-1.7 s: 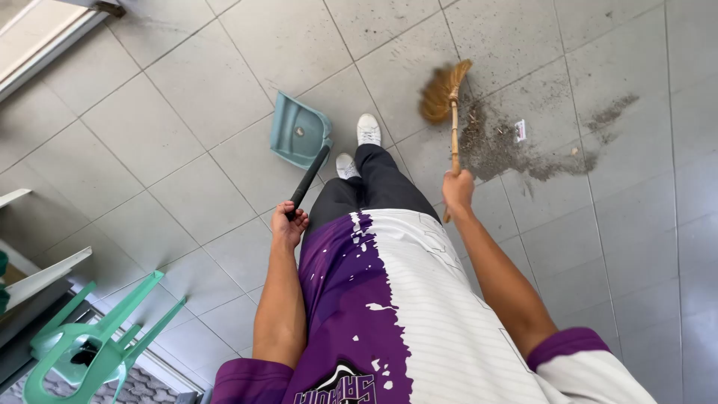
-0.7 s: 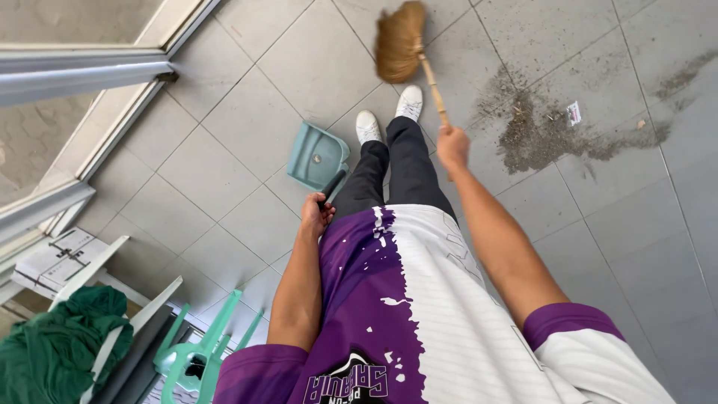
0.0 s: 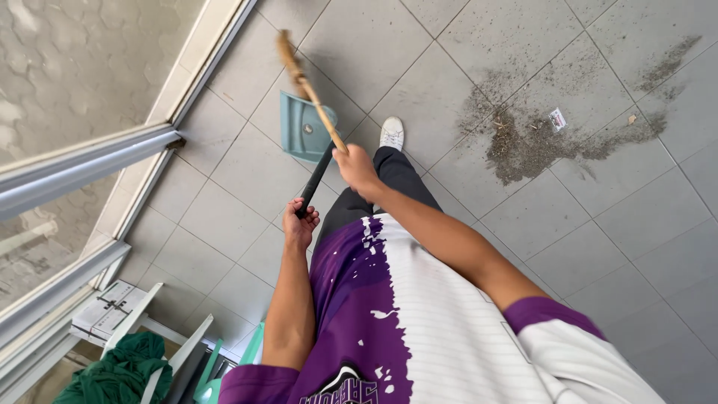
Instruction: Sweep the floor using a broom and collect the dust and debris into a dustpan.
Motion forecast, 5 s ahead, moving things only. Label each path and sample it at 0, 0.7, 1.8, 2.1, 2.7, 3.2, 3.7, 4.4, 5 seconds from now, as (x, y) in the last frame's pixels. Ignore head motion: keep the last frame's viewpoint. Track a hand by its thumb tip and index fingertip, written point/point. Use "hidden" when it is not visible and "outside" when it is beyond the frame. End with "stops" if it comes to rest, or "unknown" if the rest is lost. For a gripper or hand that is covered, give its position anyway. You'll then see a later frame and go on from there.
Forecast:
straw broom with wooden handle: (303, 81) (441, 1) outside outside outside outside outside outside outside
teal dustpan with black handle: (307, 130) (317, 107) outside outside outside outside outside outside outside
left hand: (299, 202)/(299, 199) (300, 132)/(305, 135) (289, 13)/(291, 18) outside outside outside outside outside outside
right hand: (334, 153)/(341, 164) (408, 94)/(414, 108) outside outside (493, 65)/(481, 73) outside outside outside outside

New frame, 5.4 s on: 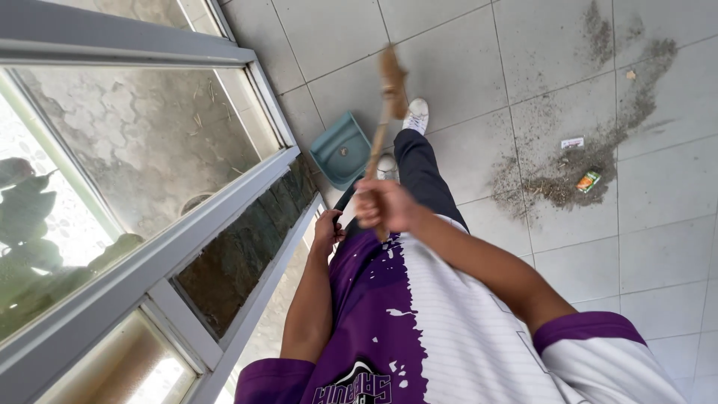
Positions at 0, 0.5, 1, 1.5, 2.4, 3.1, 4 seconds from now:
straw broom with wooden handle: (389, 95) (402, 51) (451, 18) outside outside (698, 35) outside
teal dustpan with black handle: (342, 151) (350, 120) (312, 45) (298, 29) outside outside outside
left hand: (340, 212)/(339, 214) (331, 175)/(333, 178) (291, 123)/(296, 124) (282, 71)/(284, 75) outside outside outside
right hand: (359, 184)/(371, 193) (437, 113)/(433, 123) (417, 83)/(420, 91) (339, 2)/(350, 15) outside (636, 105)/(618, 108) outside

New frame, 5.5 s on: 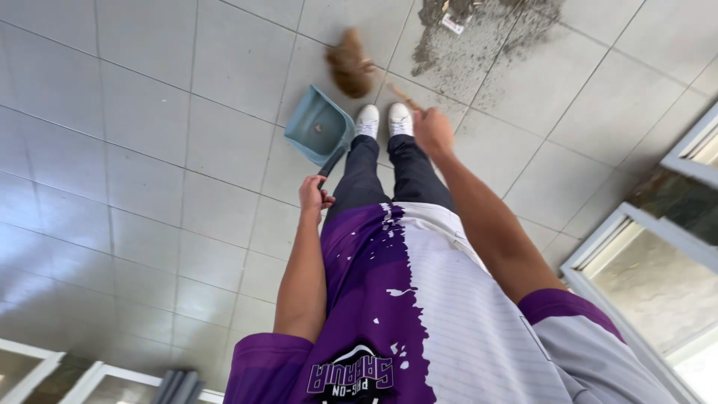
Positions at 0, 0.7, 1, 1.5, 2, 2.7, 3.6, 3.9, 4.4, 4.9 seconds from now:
straw broom with wooden handle: (368, 70) (483, 141) (497, 246) (462, 175) (539, 91) (535, 216) (688, 150) (653, 93) outside outside
teal dustpan with black handle: (319, 128) (361, 135) (376, 127) (391, 98) (397, 73) (450, 107) (477, 64) (493, 54) (488, 15) outside
pile of dust and debris: (477, 28) (454, 74) (445, 64) (445, 64) (453, 52) (458, 18) (458, 18) (458, 18) outside outside
left hand: (317, 177)/(323, 178) (332, 177)/(330, 187) (344, 166)/(340, 175) (352, 135)/(347, 146) (368, 126)/(363, 137) (398, 150)/(393, 161) (445, 115)/(439, 125) (446, 106)/(441, 117) (465, 85)/(460, 96) (509, 76)/(507, 89)
right hand: (416, 113)/(423, 124) (470, 252)/(459, 260) (455, 301)/(454, 301) (468, 175)/(470, 186) (537, 174)/(534, 179) (514, 204)/(520, 219) (634, 211)/(643, 218) (620, 114)/(600, 119) (647, 99)/(638, 99) outside

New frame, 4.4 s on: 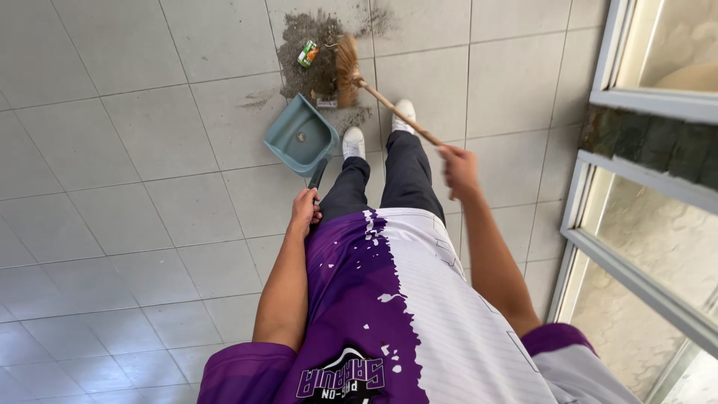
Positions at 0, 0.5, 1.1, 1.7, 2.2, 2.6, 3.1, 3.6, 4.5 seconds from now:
straw broom with wooden handle: (358, 81) outside (380, 1) outside (309, 86) (288, 76) (314, 222) (303, 157) (247, 195)
teal dustpan with black handle: (302, 137) (334, 97) (361, 101) (321, 121) (328, 180) (331, 200) (360, 220) (424, 213) (323, 254)
green and orange juice carton: (307, 53) (307, 53) (307, 53) (307, 53) (286, 89) (281, 93) stops
pile of dust and debris: (317, 62) (330, 29) (325, 23) (302, 39) (299, 105) (292, 113) (292, 113) (293, 112) (299, 86)
left hand: (315, 191)/(317, 200) (338, 174)/(343, 183) (363, 171)/(370, 180) (362, 190)/(371, 196) (364, 217)/(372, 221) (366, 232)/(373, 234) (427, 224)/(436, 223) (450, 218)/(456, 218) (379, 265)/(387, 264)
right hand: (441, 148)/(439, 148) (576, 16)/(579, 12) (432, 80)/(430, 72) outside (383, 142)/(368, 122) (397, 113)/(396, 102) (355, 162)/(358, 162) (342, 105)/(348, 109) (284, 159)/(286, 157)

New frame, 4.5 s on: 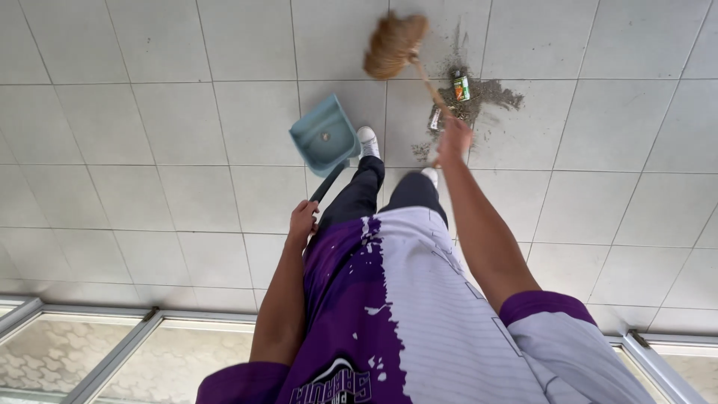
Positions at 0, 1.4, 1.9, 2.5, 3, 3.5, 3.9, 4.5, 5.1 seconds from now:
straw broom with wooden handle: (413, 58) outside outside outside outside outside (549, 34) (594, 119) (539, 203)
teal dustpan with black handle: (325, 137) outside outside outside outside outside outside outside (454, 47)
left hand: (316, 204)/(317, 212) (333, 18)/(328, 27) outside outside outside outside outside outside outside
right hand: (449, 119)/(448, 119) (495, 81)/(493, 80) outside outside outside (556, 8)/(544, 6) (471, 80)/(461, 72) (467, 167)/(460, 165) (455, 234)/(448, 225)

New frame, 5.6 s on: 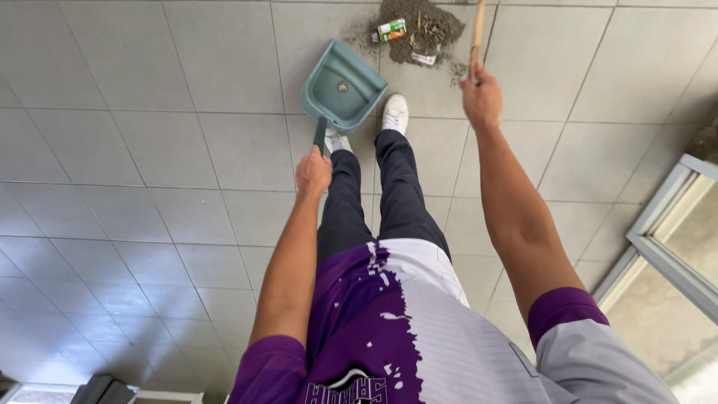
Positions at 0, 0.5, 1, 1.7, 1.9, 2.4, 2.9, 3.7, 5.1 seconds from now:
straw broom with wooden handle: (478, 28) (374, 58) (468, 36) (422, 59) (388, 79) (493, 36) (359, 95) (524, 141) (494, 154)
teal dustpan with black handle: (343, 88) (359, 80) (357, 76) (367, 82) (360, 90) (364, 79) (361, 86) (347, 116) (317, 172)
green and orange juice carton: (390, 30) (365, 56) (342, 80) (350, 85) (350, 84) (346, 85) (340, 95) (337, 108) (316, 171)
small white wrapper: (423, 57) (423, 57) (423, 57) (427, 66) (411, 75) (371, 98) (372, 96) (376, 101) (336, 143)
pile of dust and debris: (420, 29) (429, 33) (395, 45) (388, 53) (371, 65) (365, 67) (360, 75) (344, 108) (318, 173)
left hand: (324, 159)/(318, 157) (336, 150)/(326, 139) (335, 154)/(327, 155) (344, 153)/(330, 149) (346, 154)/(330, 150) (340, 153)/(330, 153) (337, 168)/(334, 168) (307, 262)/(297, 241) (334, 258)/(330, 258)
right hand: (464, 78)/(473, 69) (393, 179)/(398, 161) (506, 211)/(512, 194) (416, 167)/(421, 167) (416, 185)/(416, 180) (471, 160)/(474, 149) (437, 205)/(433, 196) (512, 253)/(512, 247) (519, 261)/(517, 255)

